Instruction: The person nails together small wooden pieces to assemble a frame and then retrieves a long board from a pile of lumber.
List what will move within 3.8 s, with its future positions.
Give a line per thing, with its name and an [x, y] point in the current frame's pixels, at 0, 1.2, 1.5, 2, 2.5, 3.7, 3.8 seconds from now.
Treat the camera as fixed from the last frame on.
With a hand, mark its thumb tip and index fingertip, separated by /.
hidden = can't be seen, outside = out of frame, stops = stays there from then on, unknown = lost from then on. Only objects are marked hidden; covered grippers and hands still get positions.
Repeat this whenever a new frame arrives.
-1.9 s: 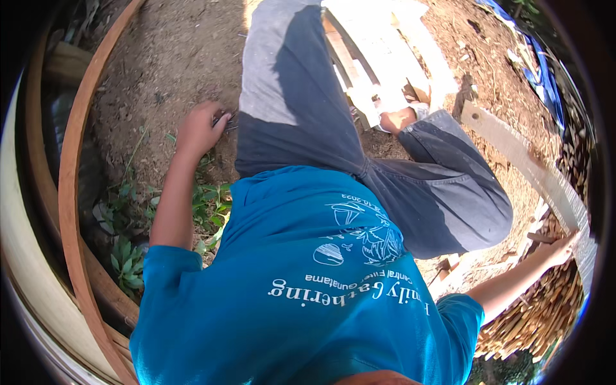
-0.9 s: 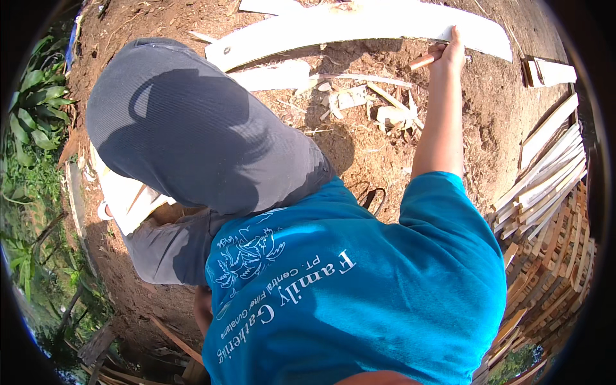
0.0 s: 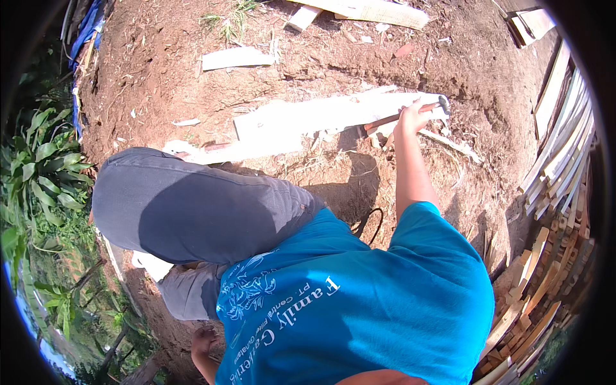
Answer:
hammer with wooden handle: [408, 114] [353, 34] [337, 65] [333, 30] hidden [124, 161] [125, 161]
thin wooden slat with jagged end: [361, 10] [263, 2] [245, 26] [253, 24] [253, 24] hidden hidden
small metal nails: hidden [157, 308] [171, 305] [165, 296] [161, 290] [157, 261] [157, 260]
left hand: [214, 333]/[213, 327] [162, 308]/[157, 302] [173, 306]/[168, 300] [165, 298]/[161, 293] [161, 293]/[157, 287] [160, 264]/[157, 260] [160, 264]/[157, 260]
right hand: [421, 96]/[420, 102] [343, 5]/[347, 10] [315, 36]/[323, 47] [303, 9]/[325, 19] outside [118, 180]/[119, 176] [120, 181]/[120, 176]

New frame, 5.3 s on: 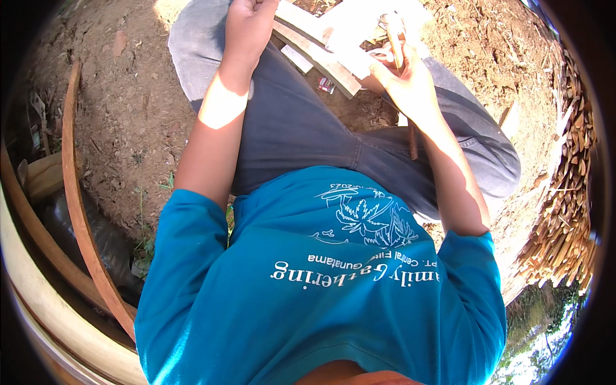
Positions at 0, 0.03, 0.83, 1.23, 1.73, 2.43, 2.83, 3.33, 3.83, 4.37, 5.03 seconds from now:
hammer with wooden handle: [404, 82] [404, 81] [468, 97] [511, 141] [510, 140] [534, 143] [466, 15] outside outside outside outside
small wooden frame with legs: [332, 38] [332, 38] [333, 15] [337, 14] [337, 3] outside outside outside outside outside outside
short thick wooden block: hidden hidden [453, 44] [524, 97] [518, 93] [521, 82] outside outside outside stops
left hand: outside outside [305, 38]/[308, 6] outside outside [288, 2]/[300, 8] outside/[302, 5] outside/[295, 0] outside/[293, 5] outside outside/[289, 2]
right hand: [370, 61]/[382, 48] [371, 58]/[382, 43] [473, 55]/[470, 61] [535, 114]/[530, 119] [532, 120]/[531, 115] [528, 120]/[537, 119] [445, 40]/[444, 11] [412, 9]/outside [405, 13]/outside [403, 12]/[417, 2] [403, 14]/outside

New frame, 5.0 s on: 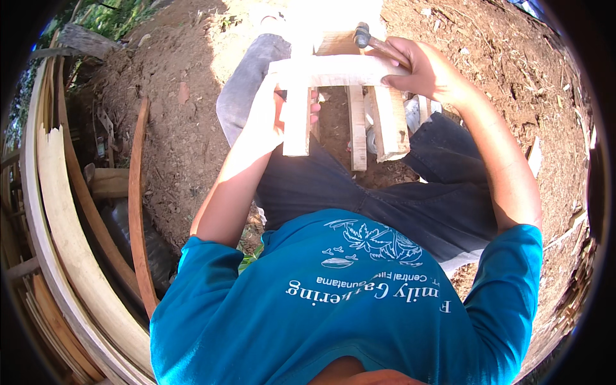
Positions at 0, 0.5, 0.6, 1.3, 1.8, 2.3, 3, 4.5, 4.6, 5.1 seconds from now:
hammer with wooden handle: [391, 51] [394, 54] [393, 55] [395, 51] [394, 39] [418, 51] [433, 66] [413, 112] [415, 111] [419, 108]
small wooden frame with legs: [339, 72] [341, 71] [340, 71] [340, 72] [344, 69] [342, 68] [346, 70] [348, 82] stops
short thick wooden block: [337, 70] [337, 70] [336, 69] [336, 69] [342, 67] [338, 67] [347, 70] [346, 66] stops
left hand: [278, 70]/[308, 80] [274, 68]/[307, 82] [273, 68]/[306, 81] [276, 67]/[307, 77] [280, 66]/[310, 74] [273, 75]/[303, 74] [281, 70]/[304, 71] [278, 65]/[297, 64] stops
right hand: [390, 80]/[392, 60] [391, 82]/[396, 66] [390, 81]/[392, 64] [385, 75]/[386, 57] [384, 55]/[380, 42] [396, 70]/[399, 53] [410, 78]/[410, 53] [412, 54]/[388, 63] [413, 54]/[390, 64] [415, 58]/[416, 69]

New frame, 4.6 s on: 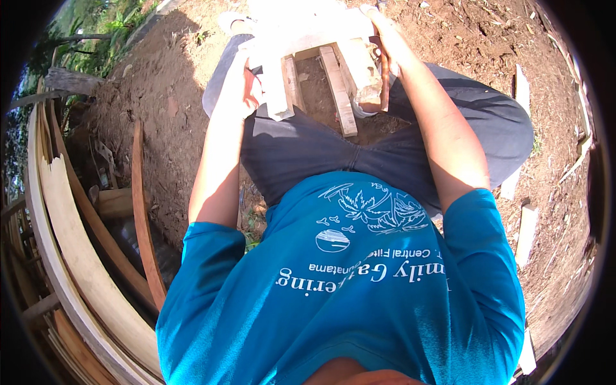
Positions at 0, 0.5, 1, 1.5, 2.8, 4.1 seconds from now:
hammer with wooden handle: [384, 61] [386, 55] [410, 41] [502, 53] [420, 69] [420, 75]
small wooden frame with legs: [313, 48] [313, 47] [311, 50] [311, 52] [319, 63] [317, 63]
short thick wooden block: [308, 35] [309, 33] [322, 22] [436, 6] [348, 51] [354, 50]
left hand: [244, 48]/[265, 47] [246, 46]/[266, 49] [253, 68]/[263, 74] [251, 69]/[261, 76] [265, 77]/[274, 81] [272, 75]/[269, 82]
right hand: [364, 9]/[348, 24] [366, 11]/[372, 22] outside/[413, 11] [508, 10]/[504, 13] [413, 22]/[414, 34] [416, 20]/[416, 35]

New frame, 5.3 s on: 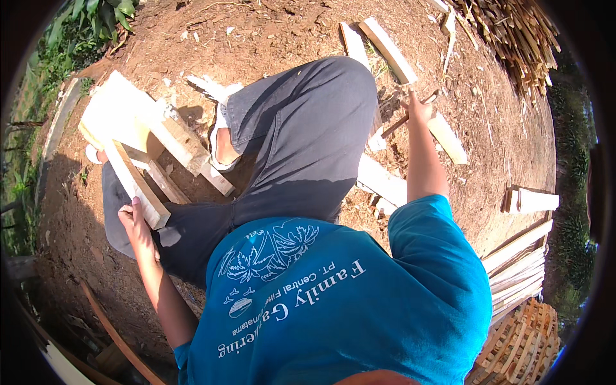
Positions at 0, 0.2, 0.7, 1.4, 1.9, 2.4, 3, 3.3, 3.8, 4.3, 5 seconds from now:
hammer with wooden handle: [411, 114] [380, 134] [408, 121] [393, 27] [186, 112] [212, 69] [209, 64] [207, 66] [276, 19] [438, 69] hidden
small wooden frame with legs: [144, 140] [144, 142] [147, 151] [147, 151] [147, 151] [147, 151] [147, 151] [147, 151] [147, 151] [156, 160] [171, 148]
thin wooden slat with jagged end: [356, 50] [364, 69] [393, 95] [324, 44] [129, 176] [158, 157] [158, 157] [158, 155] [201, 39] [323, 16] [323, 16]
left hand: [132, 196]/[134, 206] [128, 194]/[129, 204] [120, 205]/[120, 214] [72, 199]/[84, 196] [131, 182]/[123, 177] [150, 185]/[131, 177] [155, 179]/[131, 168] [155, 178]/[133, 171] [102, 219]/[108, 217] [136, 171]/[145, 162] [172, 104]/[158, 119]
right hand: [410, 92]/[420, 104] [366, 118]/[379, 121] [396, 100]/[404, 102] [352, 42]/[365, 27] [183, 128]/[188, 108] [209, 96]/[211, 79] [201, 84]/[207, 76] [197, 85]/[205, 76] outside [424, 41]/[427, 44] [297, 126]/[305, 110]

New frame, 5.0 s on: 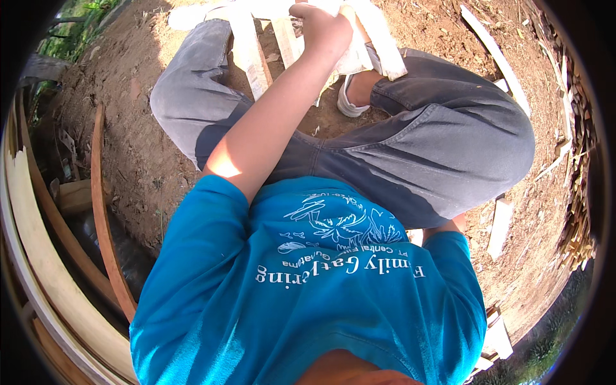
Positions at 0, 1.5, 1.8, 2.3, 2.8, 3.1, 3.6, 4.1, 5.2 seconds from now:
hammer with wooden handle: hidden outside outside outside outside hidden hidden hidden [361, 33]
small wooden frame with legs: [308, 38] [291, 26] [280, 28] [272, 24] [261, 32] [265, 31] [278, 32] stops
short flat wooden slat: hidden outside [273, 3] [272, 9] [263, 13] [263, 16] [277, 16] [271, 15] [272, 3]
left hand: [337, 3]/[306, 6] [226, 29]/[270, 26] [225, 20]/[260, 26] [216, 22]/[246, 30] [192, 24]/[233, 18] [195, 25]/[232, 19] [201, 25]/[228, 20] [201, 26]/[222, 19] [211, 19]/[224, 20]
right hand: [414, 113]/[427, 106] outside outside [335, 6]/outside [315, 10]/outside [312, 15]/outside [328, 17]/outside [332, 22]/outside outside

